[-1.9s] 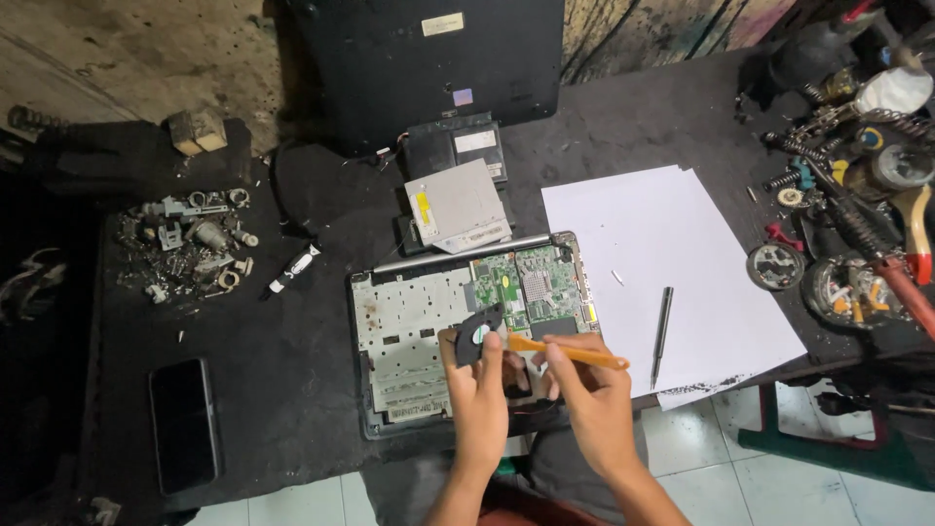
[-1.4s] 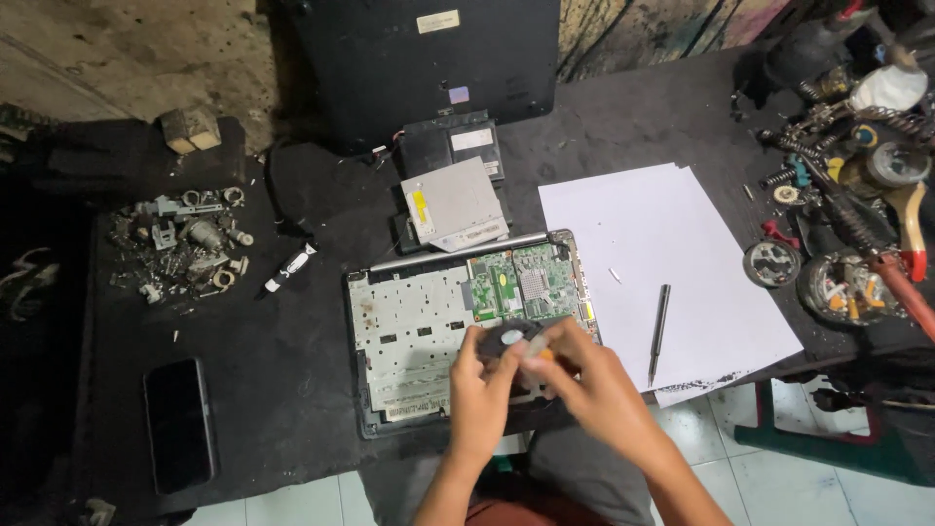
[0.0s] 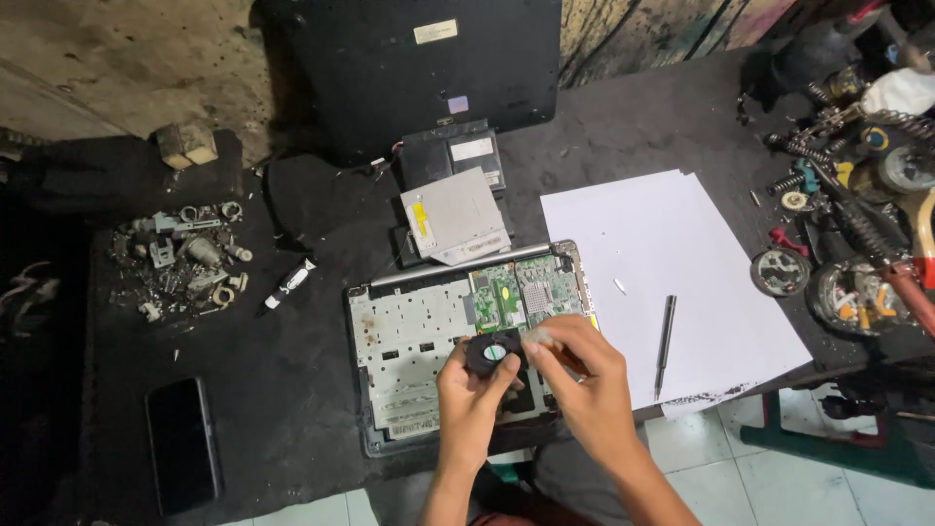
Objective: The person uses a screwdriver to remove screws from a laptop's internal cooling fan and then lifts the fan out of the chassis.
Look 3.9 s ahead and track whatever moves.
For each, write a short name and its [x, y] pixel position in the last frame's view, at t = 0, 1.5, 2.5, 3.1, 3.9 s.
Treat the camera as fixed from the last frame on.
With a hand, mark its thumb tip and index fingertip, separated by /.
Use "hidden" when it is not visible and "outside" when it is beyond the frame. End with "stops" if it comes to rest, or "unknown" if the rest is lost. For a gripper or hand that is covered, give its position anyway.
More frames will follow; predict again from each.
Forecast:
orange-handled brush: [535, 342] [528, 372] [536, 384] [531, 371] [536, 366]
left hand: [515, 358]/[506, 348] [507, 371]/[498, 365] [516, 381]/[505, 367] [517, 368]/[502, 368] [521, 374]/[513, 358]
right hand: [530, 350]/[526, 346] [522, 373]/[523, 380] [530, 378]/[526, 357] [532, 369]/[526, 374] [537, 362]/[570, 346]

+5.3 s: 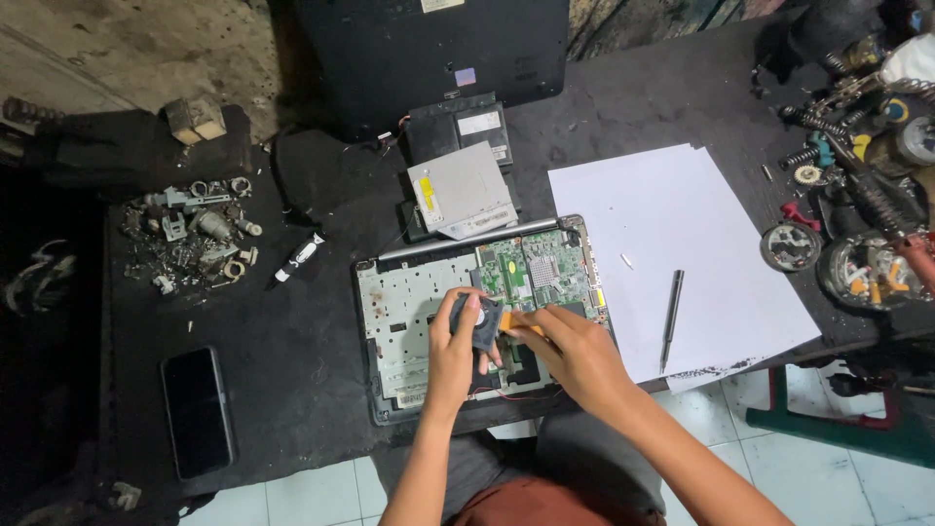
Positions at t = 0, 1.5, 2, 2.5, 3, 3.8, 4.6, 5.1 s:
laptop cooling fan: [478, 319] [473, 319] [477, 320] [475, 319] [475, 320] [481, 320] [493, 309] [497, 315]
orange-handled brush: [516, 321] [500, 338] [511, 313] [502, 337] [503, 338] [516, 312] [582, 323] [541, 326]
left hand: [474, 300]/[490, 301] [463, 300]/[484, 302] [469, 300]/[490, 300] [464, 300]/[484, 301] [464, 302]/[483, 302] [468, 301]/[489, 302] [525, 335]/[490, 286] [524, 336]/[494, 295]
right hand: [520, 334]/[519, 327] [506, 346]/[508, 346] [524, 324]/[523, 320] [507, 343]/[508, 341] [513, 345]/[512, 342] [535, 323]/[533, 327] [581, 333]/[571, 287] [510, 332]/[509, 331]

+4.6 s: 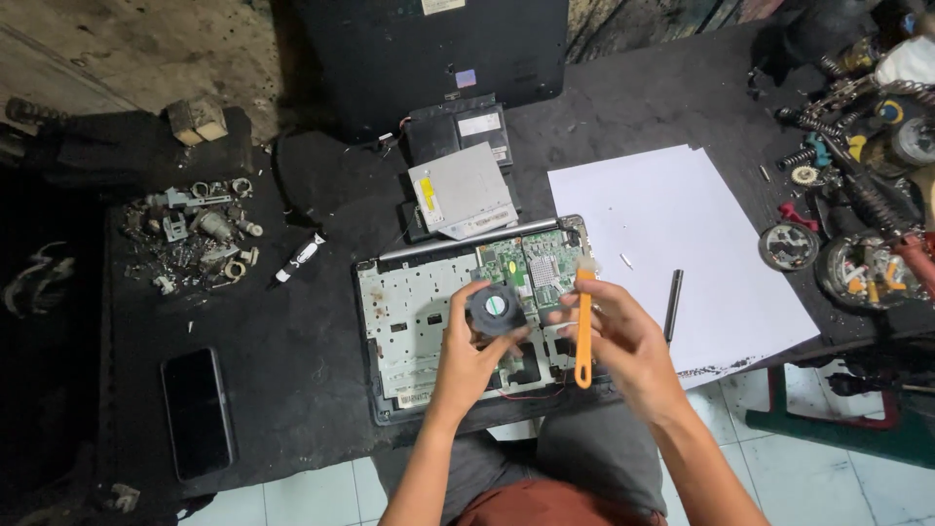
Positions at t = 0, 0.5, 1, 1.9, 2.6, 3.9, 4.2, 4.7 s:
laptop cooling fan: [495, 308] [499, 314] [502, 323] [503, 311] [486, 333] [457, 255] [457, 184] [467, 176]
orange-handled brush: [584, 321] [542, 325] [525, 301] [577, 276] [565, 328] [612, 360] [669, 370] [722, 316]
left hand: [527, 333]/[492, 285] [526, 334]/[497, 294] [522, 339]/[505, 297] [526, 334]/[501, 294] [508, 335]/[480, 315] [390, 226]/[448, 231] [449, 157]/[450, 154] [477, 184]/[461, 157]
right hand: [584, 331]/[573, 285] [513, 331]/[511, 330] [501, 315]/[507, 320] [547, 269]/[548, 281] [537, 322]/[535, 348] [582, 350]/[588, 381] [642, 358]/[640, 391] [704, 314]/[670, 330]

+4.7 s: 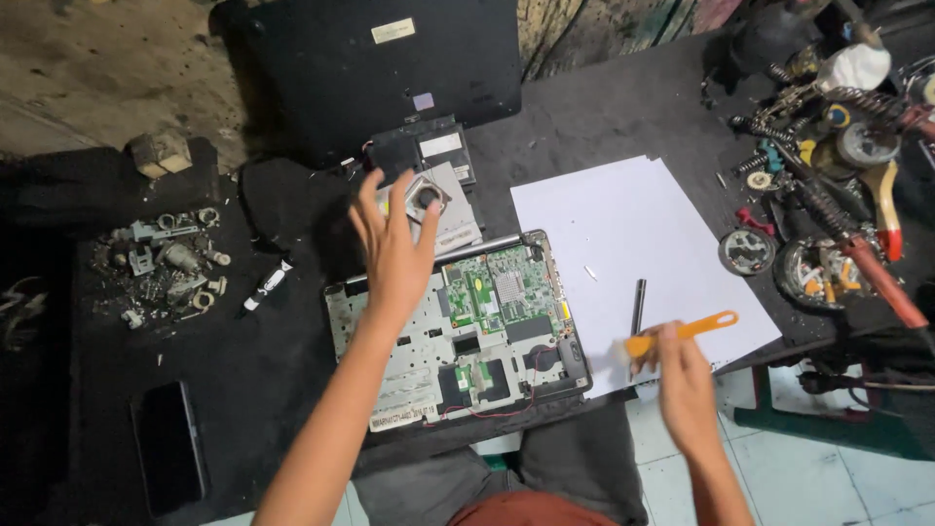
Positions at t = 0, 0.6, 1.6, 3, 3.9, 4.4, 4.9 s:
orange-handled brush: [676, 333] [659, 301] stops
black screwdriver: [637, 316] [637, 316] [637, 316] [645, 313] [620, 332] [614, 331] [592, 340]
left hand: [436, 212]/[419, 186] [565, 365]/[554, 346] [569, 368]/[563, 344] [552, 356]/[546, 361] [552, 355]/[549, 355] stops
right hand: [666, 328]/[636, 345] [596, 336]/[597, 322] [576, 353]/[569, 335] [625, 328]/[653, 329] [611, 334]/[663, 306] [599, 335]/[643, 309] [582, 345]/[610, 329]

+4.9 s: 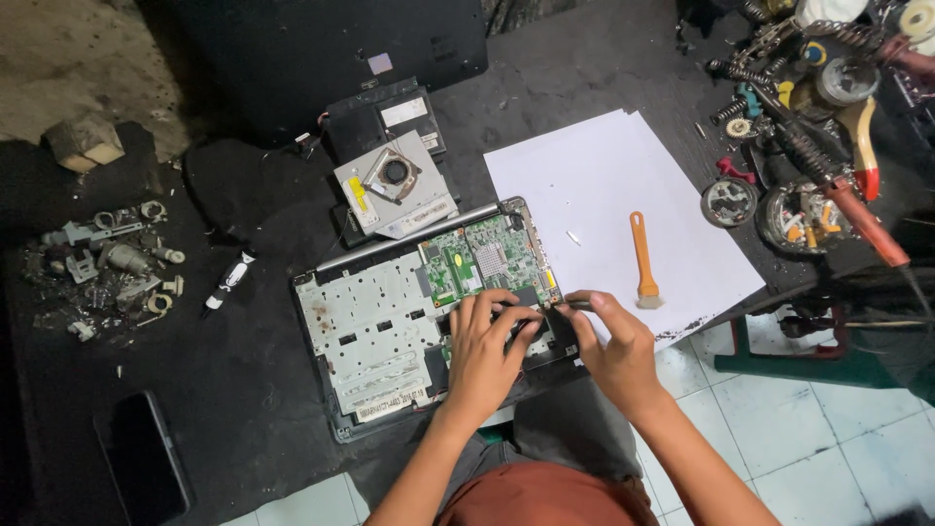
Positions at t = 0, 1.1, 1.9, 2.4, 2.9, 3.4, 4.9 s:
black screwdriver: [576, 304] [580, 301] [590, 303] [585, 293] [584, 296] [586, 296] [613, 290]
right hand: [565, 309]/[593, 291] [563, 309]/[601, 281] [578, 304]/[612, 290] [572, 307]/[601, 276] [571, 309]/[608, 280] [571, 307]/[612, 277] [597, 304]/[680, 262]

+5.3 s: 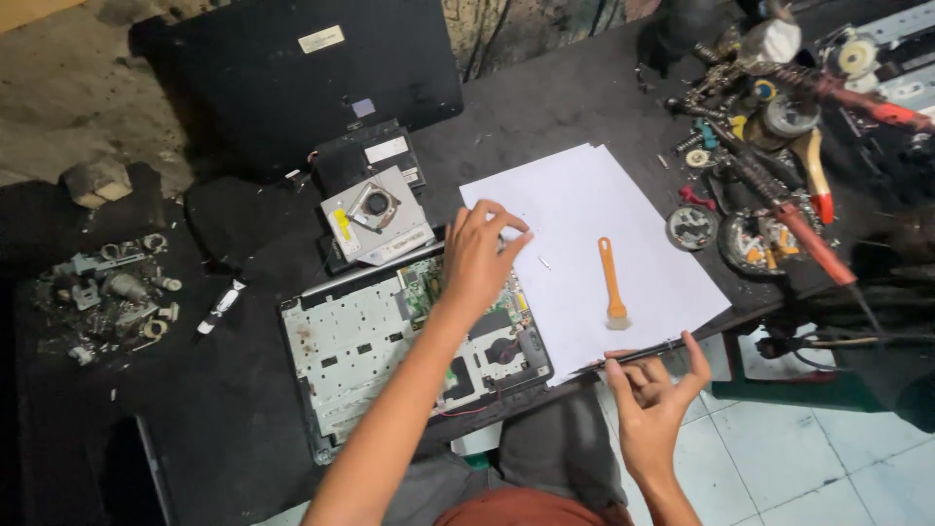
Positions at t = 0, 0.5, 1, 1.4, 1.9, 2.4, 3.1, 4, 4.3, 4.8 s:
black screwdriver: [633, 357] [622, 361] [417, 408] [393, 415] [394, 408] [376, 439] [362, 445] [369, 441] [372, 443] [410, 413]
left hand: [529, 239]/[523, 235] [446, 310]/[454, 293] [366, 442]/[314, 389] [364, 436]/[305, 389] [367, 435]/[312, 388] stops
right hand: [614, 367]/[682, 334] [599, 373]/[666, 341] [419, 423]/[426, 373] [401, 430]/[397, 392] [402, 422]/[395, 380] [387, 440]/[362, 441] [375, 444]/[346, 440] [384, 442]/[351, 438] [383, 451]/[356, 444] [411, 420]/[420, 384]

